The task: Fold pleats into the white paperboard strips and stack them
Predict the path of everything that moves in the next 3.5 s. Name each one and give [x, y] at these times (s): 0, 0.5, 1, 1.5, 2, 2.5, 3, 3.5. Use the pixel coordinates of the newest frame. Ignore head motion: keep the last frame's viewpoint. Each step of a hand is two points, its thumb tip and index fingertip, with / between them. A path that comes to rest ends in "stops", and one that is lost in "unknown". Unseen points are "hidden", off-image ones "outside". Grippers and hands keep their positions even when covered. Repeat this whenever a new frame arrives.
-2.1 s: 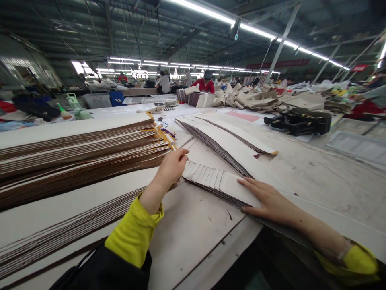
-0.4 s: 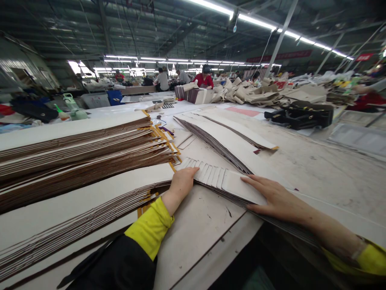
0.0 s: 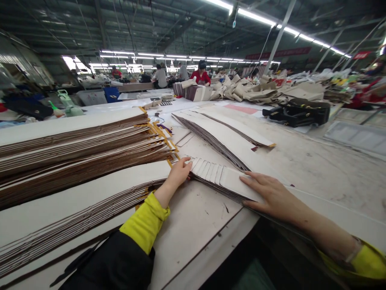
bundle of white strips with maroon ends: [274, 201] [279, 202] [276, 200] [280, 205] [263, 198] [279, 204] [307, 212] [326, 221]
left hand: [192, 165]/[192, 160] [195, 166]/[196, 160] [193, 169]/[195, 164] [228, 194]/[232, 189] [229, 197]/[231, 195] [257, 227]/[253, 225] [238, 188]/[226, 177] [238, 176]/[230, 171]
right hand: [244, 201]/[240, 179] [240, 194]/[236, 180] [251, 197]/[235, 185] [242, 184]/[235, 182] [227, 177]/[230, 178] [239, 185]/[234, 176] [274, 193]/[258, 187] outside/[353, 241]

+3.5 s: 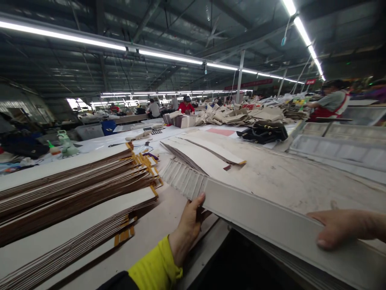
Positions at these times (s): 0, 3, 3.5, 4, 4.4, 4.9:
bundle of white strips with maroon ends: [265, 226] hidden [224, 160] [225, 161] [222, 157] [182, 155]

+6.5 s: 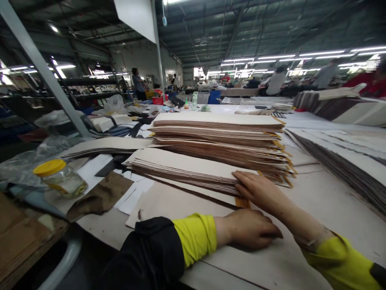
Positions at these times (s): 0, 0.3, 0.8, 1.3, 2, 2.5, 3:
bundle of white strips with yellow ends: [184, 168] [189, 168] [190, 165] [207, 196] [190, 196] [174, 191] [177, 188]
left hand: [271, 241]/[279, 238] [270, 242]/[272, 237] [270, 229]/[275, 231] [273, 195]/[269, 182] [266, 233]/[257, 211] [267, 239]/[281, 212] [277, 242]/[270, 193]
right hand: [237, 186]/[231, 174] [228, 189]/[224, 170] [240, 182]/[229, 164] [288, 262]/[283, 232] outside/[295, 265] outside unknown

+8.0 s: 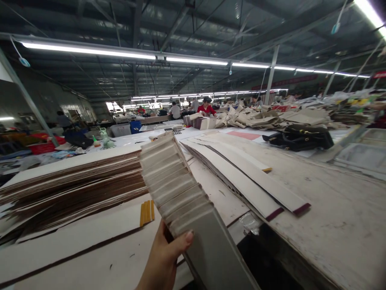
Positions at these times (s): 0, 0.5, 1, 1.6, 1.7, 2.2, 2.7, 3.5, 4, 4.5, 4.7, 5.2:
bundle of white strips with yellow ends: [208, 246] [216, 272] [184, 262] [143, 240] [142, 240] [129, 249] [124, 246] [121, 247] [117, 249] stops
left hand: [193, 230]/[182, 206] [183, 223]/[183, 213] [101, 234]/[100, 216] [65, 267]/[70, 254] [58, 278]/[69, 261] outside/[42, 277] outside/[49, 277] outside/[35, 286] outside/[35, 288] [41, 282]/[31, 268] [35, 287]/[38, 275] outside/[51, 276]

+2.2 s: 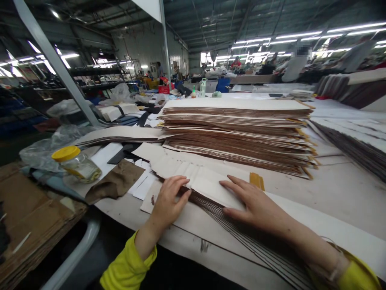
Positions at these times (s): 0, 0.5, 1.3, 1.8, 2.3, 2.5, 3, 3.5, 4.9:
bundle of white strips with yellow ends: [268, 222] [262, 214] [258, 212] [252, 210] [255, 209] [256, 210] [254, 208] [254, 208] [248, 206]
left hand: [188, 192]/[191, 182] [187, 192]/[191, 184] [178, 188]/[182, 182] [177, 189]/[181, 183] [187, 183]/[183, 170] [184, 184]/[184, 177] [183, 191]/[189, 183] [184, 191]/[189, 183] [176, 187]/[183, 182]
right hand: [226, 210]/[221, 182] [229, 202]/[222, 182] [233, 203]/[221, 190] [234, 205]/[215, 192] [217, 204]/[214, 188] [224, 201]/[213, 189] [242, 213]/[219, 197] [243, 212]/[220, 195] [235, 209]/[213, 195]

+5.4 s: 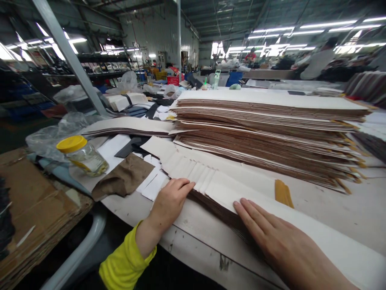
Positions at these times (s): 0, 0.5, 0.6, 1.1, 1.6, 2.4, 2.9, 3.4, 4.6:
bundle of white strips with yellow ends: [283, 226] [278, 224] [277, 225] [280, 227] [293, 234] [293, 232] [293, 232] [296, 234] [286, 226]
left hand: [187, 190]/[195, 184] [170, 181]/[175, 176] [170, 182]/[175, 176] [174, 180]/[178, 177] [220, 193]/[216, 186] [221, 179]/[216, 173] [217, 181]/[212, 180] [204, 187]/[218, 172] [202, 197]/[223, 185]
right hand: [271, 229]/[237, 207] [263, 231]/[235, 207] [259, 231]/[235, 208] [253, 228]/[238, 208] [260, 224]/[244, 203] [259, 218]/[250, 198] [263, 212]/[250, 197] [261, 221]/[248, 201] [305, 255]/[269, 222]

